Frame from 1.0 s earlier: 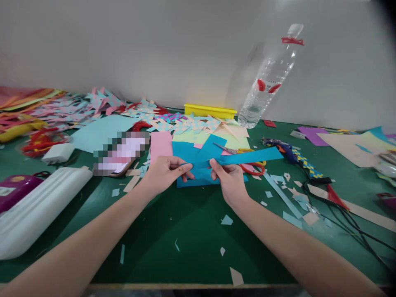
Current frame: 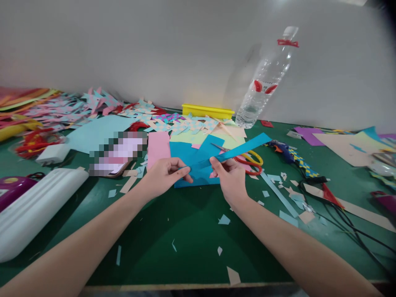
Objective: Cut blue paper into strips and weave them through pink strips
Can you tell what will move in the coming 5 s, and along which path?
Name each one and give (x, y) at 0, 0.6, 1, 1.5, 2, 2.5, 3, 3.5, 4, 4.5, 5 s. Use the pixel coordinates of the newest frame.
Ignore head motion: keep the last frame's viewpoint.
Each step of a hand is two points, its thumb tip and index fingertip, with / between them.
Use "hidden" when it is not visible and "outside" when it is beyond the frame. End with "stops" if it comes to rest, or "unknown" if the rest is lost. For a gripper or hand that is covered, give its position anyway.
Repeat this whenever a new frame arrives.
long blue paper strip: (223, 157) (202, 166) (203, 166) (202, 167) (202, 169) (193, 184) (190, 183) (189, 186) (187, 185) (182, 186) (188, 188)
left hand: (192, 169)/(188, 176) (198, 178)/(192, 191) (195, 177)/(189, 190) (197, 177)/(191, 186) (197, 179)/(191, 190) (199, 180)/(200, 190) (198, 182)/(195, 192) (198, 184)/(192, 194) (196, 185)/(190, 194) (192, 180)/(187, 191) (197, 185)/(193, 195)
right hand: (212, 158)/(214, 169) (207, 162)/(209, 174) (212, 158)/(212, 167) (214, 157)/(219, 168) (215, 157)/(220, 167) (202, 169)/(208, 175) (212, 158)/(215, 162) (214, 157)/(217, 162) (218, 154)/(216, 153) (218, 155)/(211, 155) (203, 167)/(208, 182)

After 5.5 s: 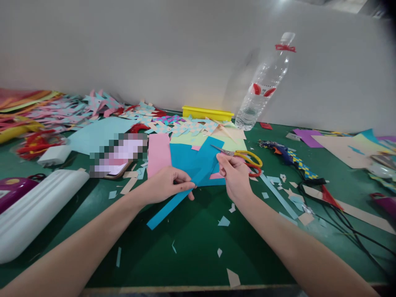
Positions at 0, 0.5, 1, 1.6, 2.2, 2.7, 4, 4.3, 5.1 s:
long blue paper strip: (187, 189) (199, 173) (199, 174) (189, 164) (190, 188) (186, 186) (193, 183) (194, 183) (187, 180)
scissors with red and yellow handles: (236, 154) (236, 154) (236, 154) (236, 154) (237, 156) (235, 155) (245, 148) (244, 154) (236, 170)
left hand: (197, 187)/(191, 198) (195, 180)/(191, 189) (195, 178)/(191, 182) (182, 171)/(180, 173) (190, 182)/(191, 176) (187, 187)/(193, 185) (187, 188)/(188, 181) (193, 189)/(194, 180) (185, 179)/(189, 173)
right hand: (219, 155)/(221, 167) (234, 149)/(232, 159) (203, 168)/(209, 180) (232, 145)/(231, 152) (243, 162)/(242, 154) (241, 161)/(240, 154) (249, 160)/(256, 144) (249, 164)/(254, 148) (244, 183)/(240, 165)

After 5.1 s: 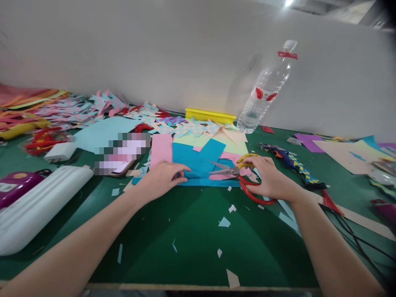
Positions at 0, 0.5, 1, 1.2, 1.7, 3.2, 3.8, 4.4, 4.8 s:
long blue paper strip: (189, 180) (188, 181) (188, 181) (190, 181) (198, 189) (195, 186) (190, 186) (194, 186) (194, 186)
scissors with red and yellow handles: (238, 172) (237, 181) (237, 182) (236, 184) (234, 186) (230, 183) (230, 183) (230, 185) (232, 187)
left hand: (187, 179)/(191, 173) (187, 178)/(190, 174) (190, 180)/(193, 176) (189, 181)/(193, 176) (198, 193)/(213, 186) (195, 181)/(204, 179) (188, 182)/(209, 184) (190, 183)/(210, 180) (192, 183)/(210, 180)
right hand: (246, 184)/(241, 167) (248, 193)/(240, 174) (248, 194)/(238, 176) (249, 195)/(238, 178) (247, 195)/(236, 179) (242, 192)/(233, 178) (243, 193)/(233, 178) (240, 196)/(233, 180) (244, 197)/(235, 182)

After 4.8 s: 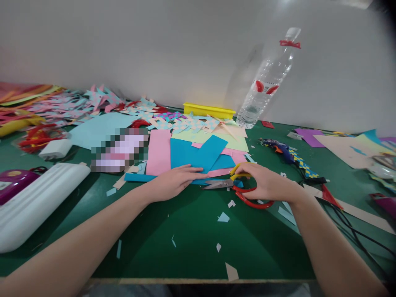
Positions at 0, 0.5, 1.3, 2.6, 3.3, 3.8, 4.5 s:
right hand: (243, 193)/(234, 178) (241, 189)/(231, 175) (244, 186)/(235, 171) (244, 190)/(234, 177) (241, 186)/(234, 172) (236, 188)/(229, 172) (237, 188)/(229, 175)

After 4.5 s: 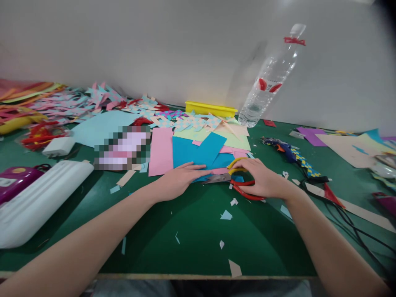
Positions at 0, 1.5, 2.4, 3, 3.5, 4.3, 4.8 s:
long blue paper strip: (199, 179) (198, 180) (197, 180) (197, 178) (183, 178) (184, 190) (176, 185)
scissors with red and yellow handles: (230, 177) (230, 177) (225, 181) (221, 193) (243, 149) (240, 151) (238, 154)
left hand: (189, 176)/(212, 172) (189, 176)/(212, 171) (188, 175)/(211, 172) (190, 174)/(211, 170) (193, 184)/(186, 178) (190, 193)/(186, 189) (190, 182)/(187, 177)
right hand: (240, 186)/(232, 173) (240, 185)/(231, 174) (235, 191)/(227, 179) (235, 198)/(224, 186) (244, 162)/(250, 148) (242, 166)/(248, 147) (242, 169)/(246, 150)

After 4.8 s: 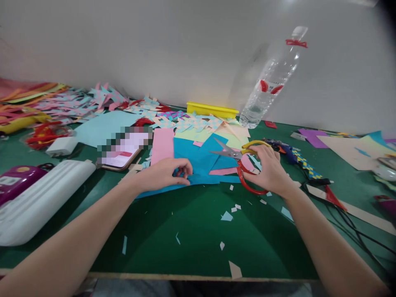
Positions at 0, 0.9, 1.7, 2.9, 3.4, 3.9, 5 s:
long blue paper strip: (178, 186) (186, 171) (198, 176) (200, 177) (202, 179) stops
scissors with red and yellow handles: (239, 155) (237, 164) (229, 176) (230, 178) (229, 178) (233, 179) (229, 180)
left hand: (191, 182)/(188, 178) (193, 169)/(191, 170) (200, 171)/(200, 170) (196, 175)/(198, 175) (200, 176)/(203, 176) (192, 179)/(217, 176) (192, 178)/(217, 174)
right hand: (242, 171)/(247, 151) (243, 175)/(242, 157) (240, 186)/(232, 168) (240, 188)/(232, 170) (239, 188)/(231, 171) stops

